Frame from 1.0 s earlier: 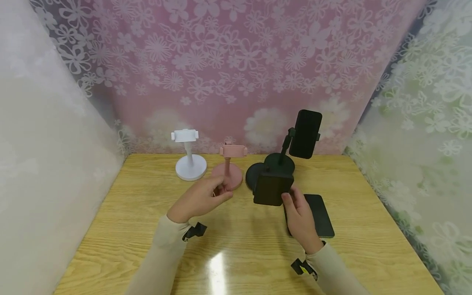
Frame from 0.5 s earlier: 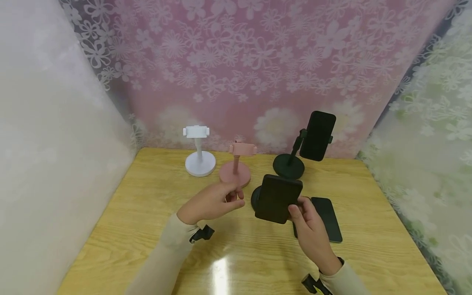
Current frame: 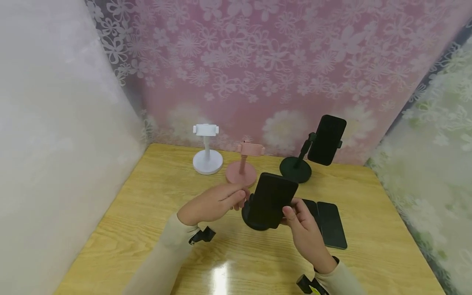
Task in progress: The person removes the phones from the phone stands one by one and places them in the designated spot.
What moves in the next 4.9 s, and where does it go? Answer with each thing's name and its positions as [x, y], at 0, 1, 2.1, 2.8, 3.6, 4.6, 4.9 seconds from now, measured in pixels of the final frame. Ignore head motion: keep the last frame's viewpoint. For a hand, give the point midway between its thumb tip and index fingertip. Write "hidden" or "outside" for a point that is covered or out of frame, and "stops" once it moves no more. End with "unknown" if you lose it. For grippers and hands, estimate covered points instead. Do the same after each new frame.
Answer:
black smartphone: [272, 201] [261, 196] [263, 193] [263, 194] [263, 187] [255, 187] [254, 189]
left hand: [252, 199] [248, 201] [252, 197] [252, 196] [253, 187] stops
right hand: [287, 203] [276, 198] [278, 194] [278, 195] [287, 177] [255, 168] [255, 169]

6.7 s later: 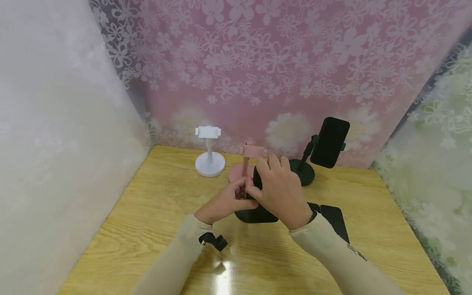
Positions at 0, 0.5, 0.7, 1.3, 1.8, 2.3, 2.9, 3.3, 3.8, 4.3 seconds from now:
black smartphone: [264, 197] [261, 196] [258, 187] [258, 194] [256, 196] [257, 198] [260, 197] [260, 197] [260, 198] [272, 210]
black phone stand: [246, 213] [245, 212] [247, 212] [245, 213] [241, 213] [241, 216] [243, 215] [243, 215] [241, 214] [239, 198]
left hand: [263, 197] [262, 196] [262, 195] [264, 192] [260, 195] [258, 199] [260, 199] [260, 198] [259, 198] [237, 189]
right hand: [262, 173] [259, 173] [255, 170] [254, 175] [252, 174] [254, 174] [257, 174] [257, 175] [258, 174] [265, 175]

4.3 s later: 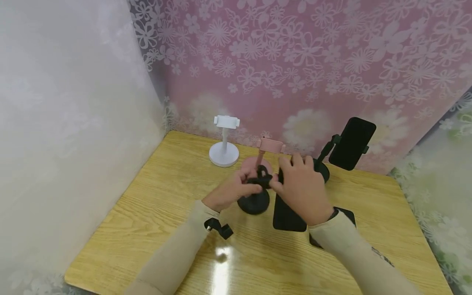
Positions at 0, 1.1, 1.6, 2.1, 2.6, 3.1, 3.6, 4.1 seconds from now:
black smartphone: [289, 208] [336, 202] [381, 223] [393, 236] [389, 234] [382, 237] [378, 237] hidden
black phone stand: [256, 193] [235, 179] [237, 179] [237, 180] [237, 181] stops
left hand: [255, 183] [241, 173] stops
right hand: [285, 172] [338, 183] [390, 203] [397, 214] [386, 209] [371, 209] [365, 210] unknown

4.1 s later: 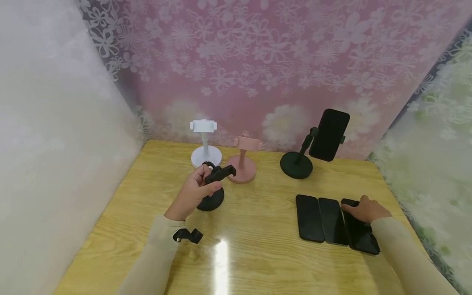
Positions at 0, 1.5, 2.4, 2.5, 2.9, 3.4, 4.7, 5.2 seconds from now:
black phone stand: [212, 188] [204, 191] [213, 182] [217, 183] [263, 195] [293, 177] [273, 164] [273, 164]
left hand: [219, 181] [218, 181] [218, 183] [219, 181] [251, 186] [278, 171] [226, 178] [231, 190]

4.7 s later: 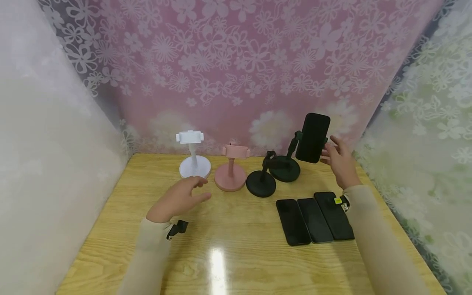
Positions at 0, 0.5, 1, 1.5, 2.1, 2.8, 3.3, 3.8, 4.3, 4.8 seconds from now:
black smartphone: [313, 138] [313, 139] [313, 139] [311, 141] [339, 143] [255, 200] [233, 206] [239, 213] [235, 204] [241, 201]
dark green phone stand: [288, 160] [287, 159] [286, 160] [288, 164] [335, 180] [234, 226] [217, 228] [214, 229] [212, 224] [216, 223]
left hand: [215, 187] [221, 199] [223, 203] [223, 203] [227, 206] [230, 213] [230, 214] [233, 210] [229, 202] [234, 201]
right hand: [331, 137] [324, 138] [323, 140] [323, 141] [355, 140] [276, 194] [252, 201] [248, 203] [249, 198] [258, 200]

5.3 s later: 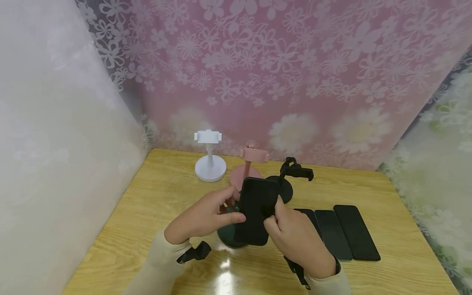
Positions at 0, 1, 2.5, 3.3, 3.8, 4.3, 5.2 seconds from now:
left hand: [247, 211] [243, 210] [246, 210] [244, 212] [250, 211] [246, 214] [253, 203]
right hand: [275, 212] [272, 200] [277, 204] [268, 173] [242, 181] [246, 185] [252, 181]

